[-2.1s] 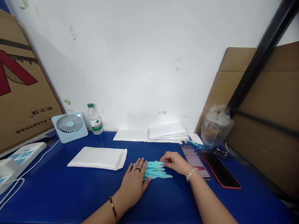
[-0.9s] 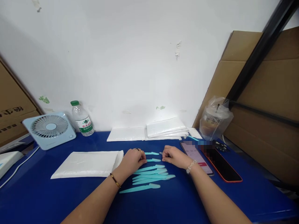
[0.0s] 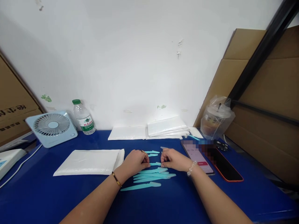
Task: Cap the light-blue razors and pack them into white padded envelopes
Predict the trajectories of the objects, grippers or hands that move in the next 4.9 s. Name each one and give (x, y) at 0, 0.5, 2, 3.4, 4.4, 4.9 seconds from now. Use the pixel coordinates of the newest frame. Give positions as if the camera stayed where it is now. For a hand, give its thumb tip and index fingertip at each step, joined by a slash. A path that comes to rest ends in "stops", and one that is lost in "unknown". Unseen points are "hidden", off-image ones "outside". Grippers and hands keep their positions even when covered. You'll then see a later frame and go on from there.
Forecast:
light-blue razor: (141, 187) (141, 187) (141, 187) (141, 187) (152, 163) hidden
left hand: (150, 166)/(147, 166) (153, 172)/(149, 168) (152, 165)/(149, 164) (152, 168)/(149, 164) (150, 166)/(148, 167) (145, 148)/(146, 152)
right hand: (162, 165)/(165, 164) (164, 172)/(166, 168) (171, 177)/(171, 170) (166, 178)/(166, 172) (160, 164)/(158, 161) (168, 145)/(166, 145)

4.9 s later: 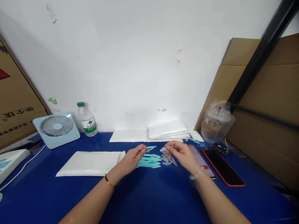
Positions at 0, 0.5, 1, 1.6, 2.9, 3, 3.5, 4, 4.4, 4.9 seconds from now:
light-blue razor: (147, 150) (152, 154) (152, 176) stops
light-blue razor: (143, 149) (143, 149) (143, 149) (143, 149) (153, 173) stops
light-blue razor: hidden hidden hidden hidden hidden (148, 154) (149, 154) (149, 154) (152, 165) (153, 170)
left hand: (146, 150)/(147, 154) (147, 154)/(149, 156) (152, 166)/(152, 166) (137, 151)/(137, 152) (143, 156)/(143, 158) (143, 154)/(143, 157) (144, 154)/(143, 157) (145, 154)/(143, 157) (149, 165)/(146, 167) (145, 165)/(146, 165)
right hand: (168, 147)/(166, 147) (164, 150)/(162, 151) (170, 164)/(169, 164) (168, 149)/(166, 149) (173, 156)/(174, 157) (171, 150)/(171, 150) (169, 148)/(171, 146) (168, 150)/(169, 147) (167, 161)/(165, 158) (173, 159)/(171, 160)

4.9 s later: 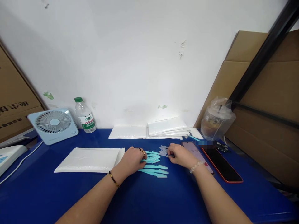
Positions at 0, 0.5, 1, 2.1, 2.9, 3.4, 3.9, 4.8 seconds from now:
left hand: (144, 162)/(145, 162) (146, 156)/(145, 156) (147, 155)/(145, 156) (149, 167)/(147, 168) (146, 155)/(145, 159) (149, 158)/(147, 163) (145, 159)/(144, 159) (147, 162)/(146, 159)
right hand: (172, 156)/(170, 157) (174, 153)/(168, 151) (164, 158)/(164, 159) (164, 150)/(164, 154) (165, 151)/(164, 153) (160, 158)/(159, 161) (165, 152)/(163, 153) (167, 146)/(167, 147)

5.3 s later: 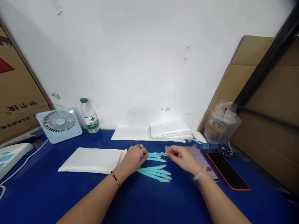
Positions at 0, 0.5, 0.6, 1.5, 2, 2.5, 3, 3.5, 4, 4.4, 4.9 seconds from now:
light-blue razor: hidden hidden hidden (151, 156) (150, 159) (151, 158) (151, 158) (152, 156) (152, 165) stops
light-blue razor: hidden hidden hidden hidden hidden hidden hidden hidden hidden (151, 154) (151, 147)
clear razor cap: hidden hidden hidden (167, 152) (164, 156) (161, 157) (165, 153) (163, 155) (162, 165) stops
left hand: (147, 154)/(147, 158) (149, 156)/(149, 159) (150, 158)/(149, 162) (147, 159)/(148, 158) (147, 158)/(145, 158) (147, 158)/(146, 158) (147, 157)/(146, 158) (147, 157)/(146, 157) (151, 164)/(149, 163) (143, 155)/(143, 154) (144, 147)/(143, 152)
right hand: (168, 153)/(167, 156) (164, 157)/(164, 160) (164, 160)/(163, 162) (171, 151)/(165, 150) (166, 157)/(166, 157) (163, 159)/(162, 157) (166, 153)/(164, 151) (163, 155)/(163, 157) (163, 163)/(163, 165) (174, 153)/(174, 153) (169, 148)/(167, 148)

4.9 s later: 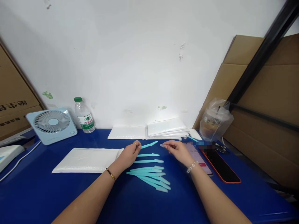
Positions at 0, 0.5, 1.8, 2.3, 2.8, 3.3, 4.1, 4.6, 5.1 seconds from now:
white padded envelope: (87, 161) (87, 161) (87, 161) (87, 161) (87, 161) (87, 161) (114, 165) (112, 166) (110, 166)
bunch of light-blue razors: (150, 175) (150, 175) (150, 175) (151, 172) (150, 169) (146, 159) stops
light-blue razor: (147, 146) (149, 149) (149, 161) (149, 161) hidden hidden hidden hidden hidden
clear razor cap: (163, 146) (161, 147) (160, 161) hidden hidden hidden hidden hidden hidden
left hand: (140, 146)/(140, 151) (142, 147)/(141, 154) (141, 155)/(141, 155) (146, 173)/(146, 156) (144, 173)/(146, 167) (102, 180)/(115, 146) (126, 170)/(133, 155) (126, 167)/(132, 153) (126, 163)/(129, 150)
right hand: (165, 146)/(163, 146) (165, 147)/(163, 144) (162, 155)/(163, 155) (158, 169)/(154, 155) (157, 174)/(153, 167) (156, 163)/(154, 161) (160, 159)/(155, 157) (159, 156)/(155, 156) (161, 159)/(157, 158)

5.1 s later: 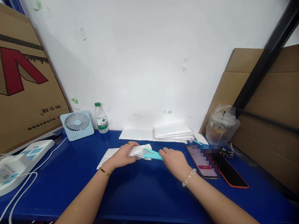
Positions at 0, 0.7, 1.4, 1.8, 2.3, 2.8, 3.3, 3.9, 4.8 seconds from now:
white padded envelope: (124, 157) (125, 152) (123, 153) (122, 153) (121, 152) (117, 161) (119, 161) (120, 162) (159, 146)
bunch of light-blue razors: (154, 155) (141, 144) (143, 141) (137, 140) (134, 136) (144, 152) (148, 159) hidden hidden
left hand: (136, 157)/(139, 147) (134, 152)/(137, 142) (134, 150)/(136, 142) (132, 147)/(134, 137) (130, 144)/(130, 135) (137, 166)/(139, 144) (140, 174)/(141, 148) (147, 149)/(145, 148) (146, 113)/(143, 113)
right hand: (167, 158)/(163, 156) (146, 136)/(148, 139) (147, 133)/(148, 136) (134, 134)/(134, 136) (137, 136)/(134, 133) (141, 154)/(141, 149) (160, 148)/(158, 144) (149, 164)/(153, 167) (179, 112)/(180, 114)

